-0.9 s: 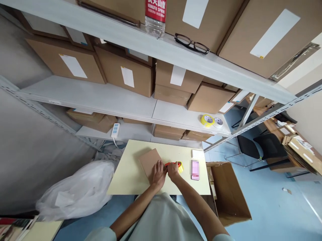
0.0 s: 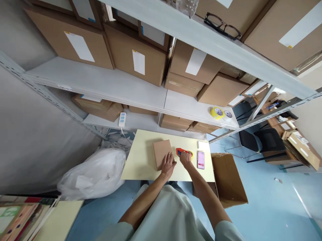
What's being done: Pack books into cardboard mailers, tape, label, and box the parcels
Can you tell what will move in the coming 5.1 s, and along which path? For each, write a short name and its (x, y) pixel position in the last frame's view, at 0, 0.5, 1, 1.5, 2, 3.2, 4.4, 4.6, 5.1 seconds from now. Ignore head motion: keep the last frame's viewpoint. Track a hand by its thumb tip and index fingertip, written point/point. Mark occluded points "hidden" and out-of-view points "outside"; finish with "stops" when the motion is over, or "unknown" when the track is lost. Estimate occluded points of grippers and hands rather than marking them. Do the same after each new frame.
small cardboard mailer: (163, 153) (165, 156) (165, 156) (168, 154) (169, 156) (182, 151) (179, 154) stops
orange and blue tape dispenser: (184, 153) (191, 123) (189, 105) stops
left hand: (174, 164)/(175, 163) (185, 132)/(187, 128) (184, 120)/(185, 116) (167, 141)/(165, 138) (170, 142)/(164, 142) (189, 152)/(188, 154) (185, 158)/(185, 155) (186, 157)/(185, 155) (170, 153)/(166, 155)
right hand: (179, 154)/(181, 154) (189, 127)/(192, 124) (190, 108)/(191, 105) (186, 147)/(184, 150) (184, 161)/(175, 163) (195, 154)/(191, 154) (187, 152)/(188, 151) (191, 152)/(187, 153) (192, 154)/(190, 156)

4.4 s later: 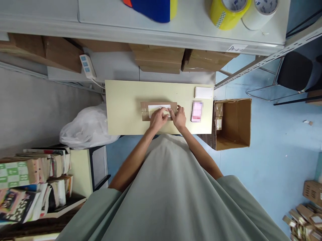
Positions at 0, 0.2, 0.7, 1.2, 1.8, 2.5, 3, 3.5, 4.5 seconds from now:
small cardboard mailer: (158, 110) (159, 111) (159, 110) (167, 104) (165, 110) stops
white adhesive label: (204, 92) (204, 92) (204, 92) (204, 92) (204, 92) (204, 92) (203, 91) (205, 90) (219, 92)
left hand: (168, 115)/(169, 111) (169, 114)/(169, 111) (146, 110)/(143, 112) (153, 115)/(152, 115) (152, 107)/(152, 107) (192, 98)/(194, 91) (194, 99)/(196, 93) (199, 91)/(196, 91) (203, 103)/(208, 92)
right hand: (170, 107)/(175, 104) (175, 108)/(173, 107) (175, 111)/(177, 111) (183, 117)/(181, 117) (197, 112)/(196, 111) (208, 95)/(208, 95) (208, 95)/(207, 95) (211, 93)/(209, 94) (223, 91)/(215, 94)

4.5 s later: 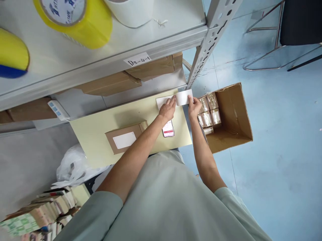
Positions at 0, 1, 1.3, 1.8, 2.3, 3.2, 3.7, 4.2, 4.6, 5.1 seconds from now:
white adhesive label: (184, 98) (164, 130) (138, 152) (81, 180) (2, 213) (8, 214) outside (11, 201) (51, 187) (97, 166)
label backing paper: hidden hidden hidden hidden hidden (53, 183) outside hidden hidden hidden
left hand: (174, 113)/(177, 98) (163, 136)/(166, 133) (142, 162)/(145, 160) (101, 190)/(105, 184) (44, 209)/(54, 205) (46, 187)/(46, 187) (9, 174)/outside (43, 177)/(21, 167) (89, 176)/(76, 177) (92, 165)/(94, 162)
right hand: (190, 95)/(186, 98) (172, 137)/(168, 130) (153, 155)/(147, 148) (117, 173)/(107, 167) (51, 207)/(52, 201) (30, 201)/(46, 197) (19, 201)/(40, 194) (35, 193)/(58, 184) (66, 178)/(83, 174) (122, 153)/(128, 149)

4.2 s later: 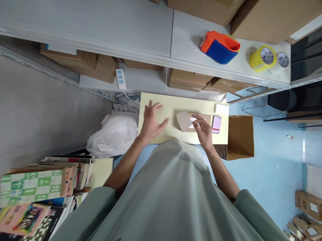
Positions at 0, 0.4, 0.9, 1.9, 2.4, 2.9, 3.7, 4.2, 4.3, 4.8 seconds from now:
white adhesive label: (184, 120) (206, 121) (211, 123) (202, 131) (199, 126) (196, 122) (195, 122) stops
left hand: (168, 119)/(162, 105) (204, 129)/(204, 125) (208, 122)/(201, 122) (197, 130)/(190, 132) (192, 124)/(189, 126) (189, 121)/(187, 123) stops
right hand: (194, 122)/(193, 125) (213, 120)/(210, 124) (219, 123)/(217, 123) (212, 131)/(210, 134) (210, 125)/(208, 129) (205, 122)/(204, 126) (204, 122)/(203, 124) (202, 123)/(201, 124) (202, 119)/(201, 121) (192, 121)/(191, 122)

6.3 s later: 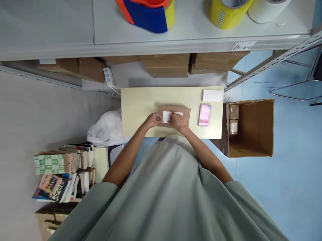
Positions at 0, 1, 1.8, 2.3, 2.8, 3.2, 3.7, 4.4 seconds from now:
small cardboard mailer: (174, 116) (176, 117) (196, 154) (241, 156) (244, 161) (242, 164) (248, 165) (266, 155)
white adhesive label: (172, 117) (173, 117) (195, 144) (238, 146) (240, 153) (239, 155) (247, 157) (262, 149)
right hand: (170, 122)/(171, 119) (187, 123)/(190, 120) (211, 155)/(208, 146) (257, 161)/(248, 152) (256, 164)/(251, 160) (253, 169)/(249, 165) (262, 172)/(257, 168) (280, 158)/(273, 156)

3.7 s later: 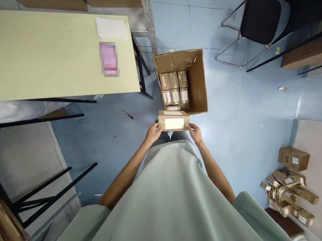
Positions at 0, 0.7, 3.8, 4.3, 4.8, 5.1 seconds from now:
small cardboard mailer: (174, 120) (193, 110) (185, 102) stops
white adhesive label: (173, 113) (190, 104) (183, 99) (185, 102) hidden hidden
left hand: (163, 127)/(161, 125) (188, 117)/(185, 117) (184, 106)/(182, 105) (186, 107)/(185, 106) (186, 105)/(184, 104) (186, 100)/(183, 101)
right hand: (187, 125)/(186, 124) (205, 110)/(203, 112) (188, 102)/(189, 103) (188, 106)/(191, 106) (188, 105)/(188, 107) (189, 102)/(188, 104)

